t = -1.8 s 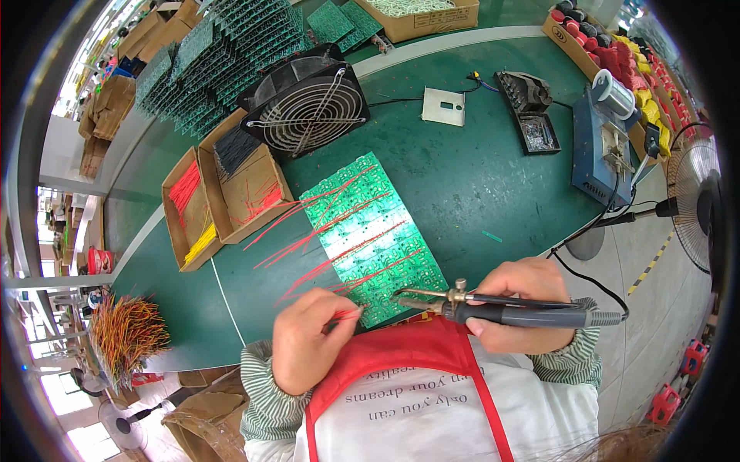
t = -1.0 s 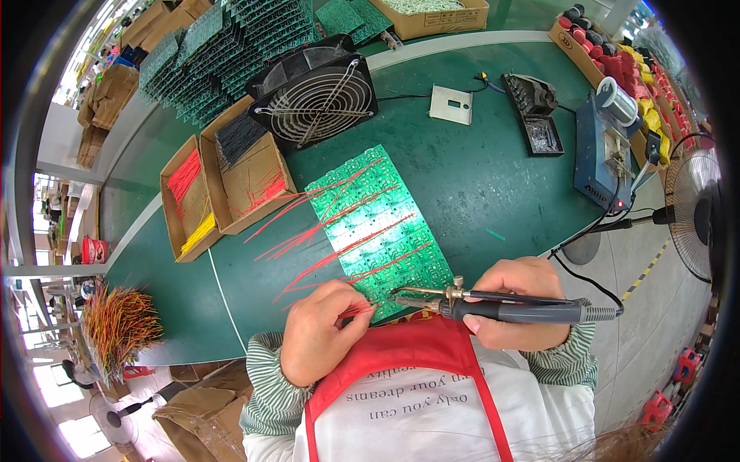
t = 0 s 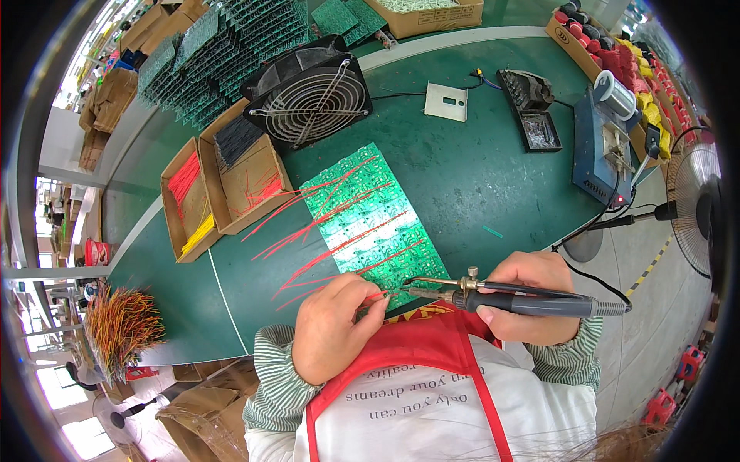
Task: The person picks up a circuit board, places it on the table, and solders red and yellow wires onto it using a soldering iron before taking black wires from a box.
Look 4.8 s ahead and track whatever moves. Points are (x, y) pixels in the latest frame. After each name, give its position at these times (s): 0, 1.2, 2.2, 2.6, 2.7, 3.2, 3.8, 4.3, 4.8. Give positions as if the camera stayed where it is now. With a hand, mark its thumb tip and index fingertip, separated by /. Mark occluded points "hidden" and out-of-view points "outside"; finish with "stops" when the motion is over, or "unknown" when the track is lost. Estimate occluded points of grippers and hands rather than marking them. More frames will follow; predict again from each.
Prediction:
grey soldering iron: (517, 303) (537, 298) (540, 295) (525, 308) (521, 310) (514, 307) (545, 299) (555, 289) (552, 289)
bunch of red wires: (373, 299) (390, 293) (400, 287) (374, 295) (374, 296) (374, 296) (280, 248) (415, 275) (417, 278)
left hand: (381, 303)/(375, 298) (383, 292)/(380, 288) (403, 289)/(397, 288) (377, 302)/(368, 297) (377, 302)/(368, 298) (381, 301)/(372, 296) (302, 271)/(295, 264) (417, 281)/(412, 277) (420, 281)/(414, 279)
right hand: (483, 309)/(496, 293) (507, 305)/(521, 288) (510, 302)/(523, 285) (494, 315)/(508, 299) (488, 317)/(503, 300) (483, 316)/(493, 298) (515, 308)/(529, 288) (526, 296)/(538, 278) (524, 295)/(535, 280)

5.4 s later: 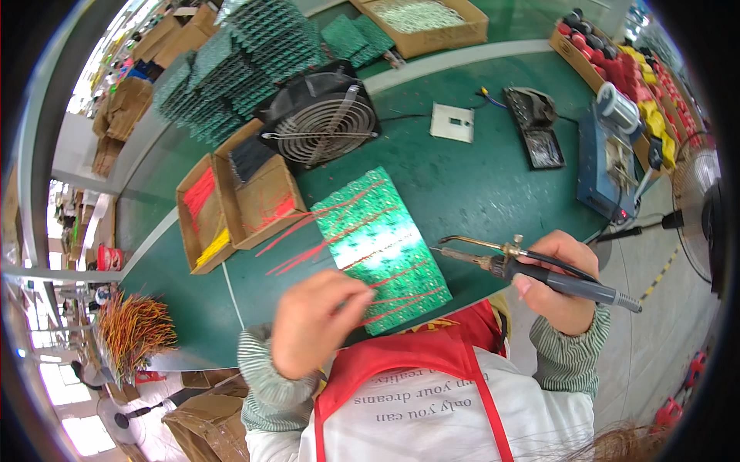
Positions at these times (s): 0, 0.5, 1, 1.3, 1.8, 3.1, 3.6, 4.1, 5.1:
grey soldering iron: (546, 277) (539, 242) (525, 231) (524, 235) (529, 238) (475, 217) (435, 213) (440, 206) (457, 201)
bunch of yellow wires: hidden hidden hidden (221, 228) (187, 234) (309, 218) (310, 220) (311, 219) (332, 211)
left hand: (362, 292)/(357, 286) (205, 196)/(198, 185) (231, 242)/(227, 236) (223, 232)/(219, 232) (201, 225)/(200, 227) (326, 223)/(316, 216) (325, 226)/(318, 220) (323, 226)/(320, 220) (342, 218)/(334, 213)
right hand: (521, 285)/(530, 267) (512, 244)/(524, 231) (498, 236)/(510, 220) (497, 241)/(510, 224) (499, 240)/(512, 226) (439, 225)/(450, 206) (400, 222)/(409, 208) (407, 215)/(416, 201) (422, 208)/(432, 195)

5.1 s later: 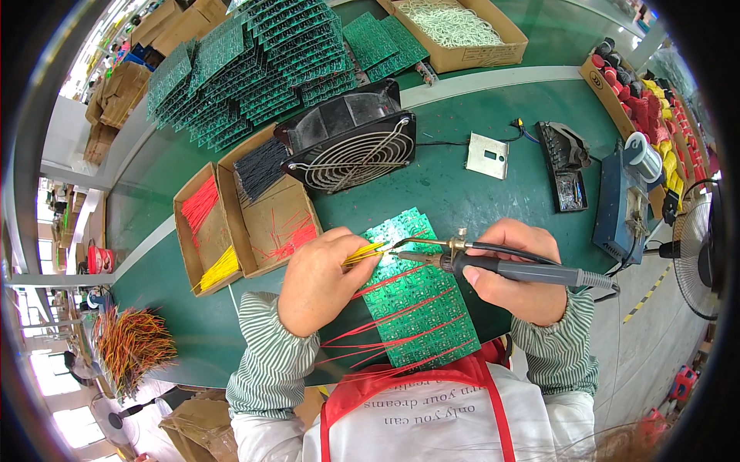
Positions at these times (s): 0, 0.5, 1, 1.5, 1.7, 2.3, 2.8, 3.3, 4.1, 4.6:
grey soldering iron: (504, 269) (528, 264) (522, 260) (544, 261) (545, 259) (545, 256) (517, 315) (492, 311) stops
bunch of yellow wires: (362, 253) (378, 245) (389, 243) (340, 207) (405, 235) (410, 232) (360, 297) (356, 289) stops
left hand: (373, 262)/(363, 254) (381, 250)/(376, 242) (396, 252)/(390, 242) (347, 220)/(340, 211) (410, 242)/(403, 232) (415, 241)/(406, 232) (363, 300)/(356, 292) stops
right hand: (470, 274)/(480, 258) (497, 270)/(504, 255) (492, 266)/(500, 251) (516, 265)/(521, 250) (519, 263)/(525, 248) (520, 260)/(525, 246) (485, 318)/(497, 303) (458, 316)/(469, 300) (463, 316)/(475, 302) (464, 315)/(477, 300)

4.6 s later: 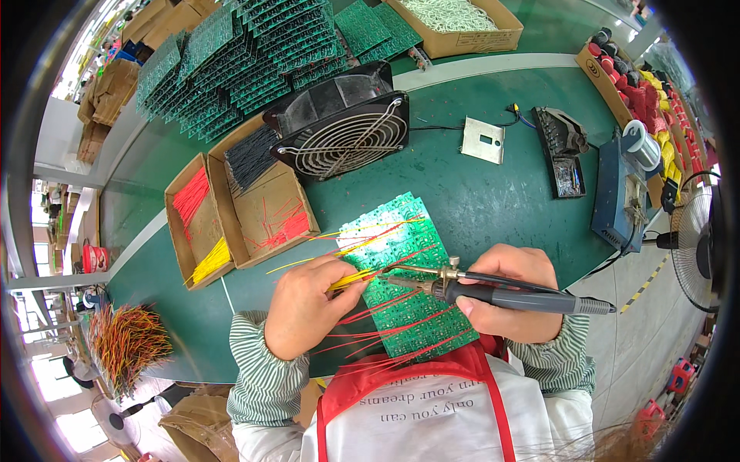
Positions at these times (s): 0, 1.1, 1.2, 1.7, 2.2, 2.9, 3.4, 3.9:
grey soldering iron: (497, 297) (521, 290) (522, 290) (538, 286) (537, 281) (553, 276) (560, 279) (519, 332)
bunch of yellow wires: (353, 278) (372, 272) (371, 272) (391, 260) (390, 259) (420, 250) (419, 249) (357, 323)
left hand: (361, 286)/(353, 278) (378, 278)/(371, 270) (376, 277)/(369, 268) (397, 271)/(388, 263) (397, 269)/(388, 262) (422, 261)/(414, 252) (422, 261)/(414, 252) (361, 321)/(356, 316)
right hand: (463, 302)/(476, 287) (485, 294)/(497, 278) (487, 294)/(499, 278) (507, 289)/(515, 272) (507, 285)/(515, 269) (527, 281)/(534, 263) (532, 284)/(541, 266) (487, 335)/(499, 319)

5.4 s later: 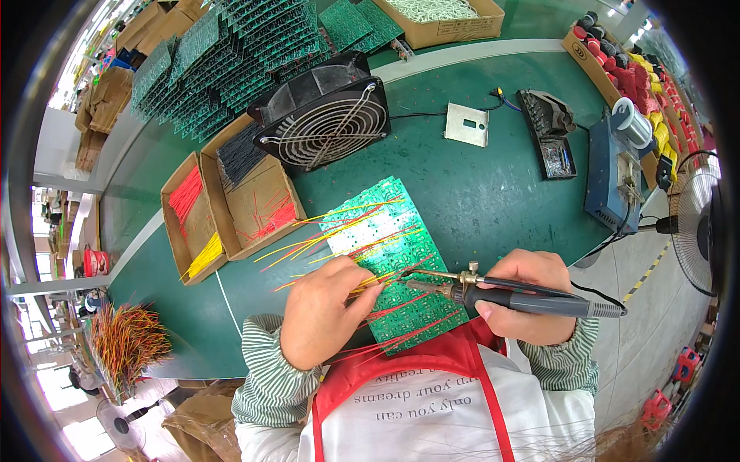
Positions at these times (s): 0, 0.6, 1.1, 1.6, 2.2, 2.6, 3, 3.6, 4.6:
grey soldering iron: (516, 300) (514, 298) (532, 300) (531, 291) (546, 292) (554, 286) (551, 282) (559, 293) (499, 334)
bunch of yellow wires: (370, 284) (370, 283) (262, 259) (396, 273) (292, 230) (411, 266) (413, 268) (412, 269) (365, 327)
left hand: (376, 290)/(367, 285) (376, 291)/(367, 284) (285, 262)/(279, 256) (400, 278)/(391, 273) (312, 242)/(307, 237) (413, 269)/(408, 263) (416, 270)/(410, 263) (401, 276)/(398, 266) (371, 327)/(365, 323)
right hand: (480, 306)/(494, 289) (479, 304)/(492, 286) (499, 303)/(512, 288) (500, 296)/(511, 279) (516, 297)/(527, 280) (526, 290)/(536, 272) (523, 285)/(532, 269) (529, 299)/(543, 280) (467, 343)/(478, 327)

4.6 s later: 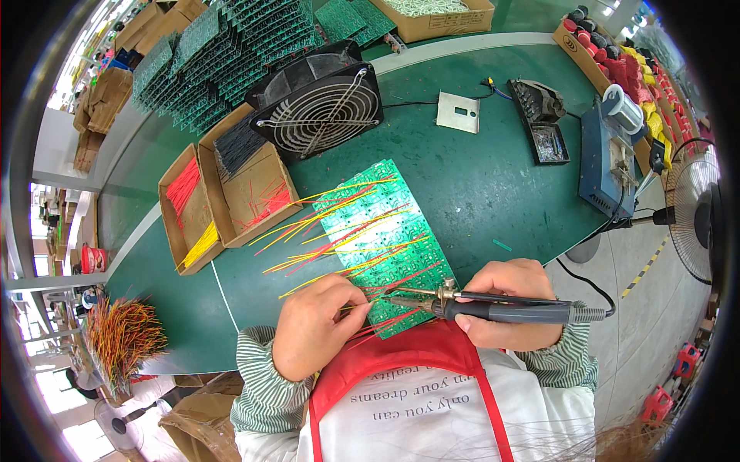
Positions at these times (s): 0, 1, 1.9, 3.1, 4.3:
grey soldering iron: (495, 311) (525, 268) (528, 267) (520, 303) (543, 296)
bunch of yellow wires: (356, 305) (319, 317) (319, 317) hidden hidden
bunch of yellow wires: hidden hidden (191, 210) hidden (398, 279)
left hand: (364, 309)/(358, 305) (213, 231)/(209, 227) (191, 214)/(189, 207) unknown
right hand: (462, 321)/(473, 303) (501, 279)/(510, 256) (504, 277)/(512, 254) (487, 309)/(499, 294) (511, 299)/(523, 284)

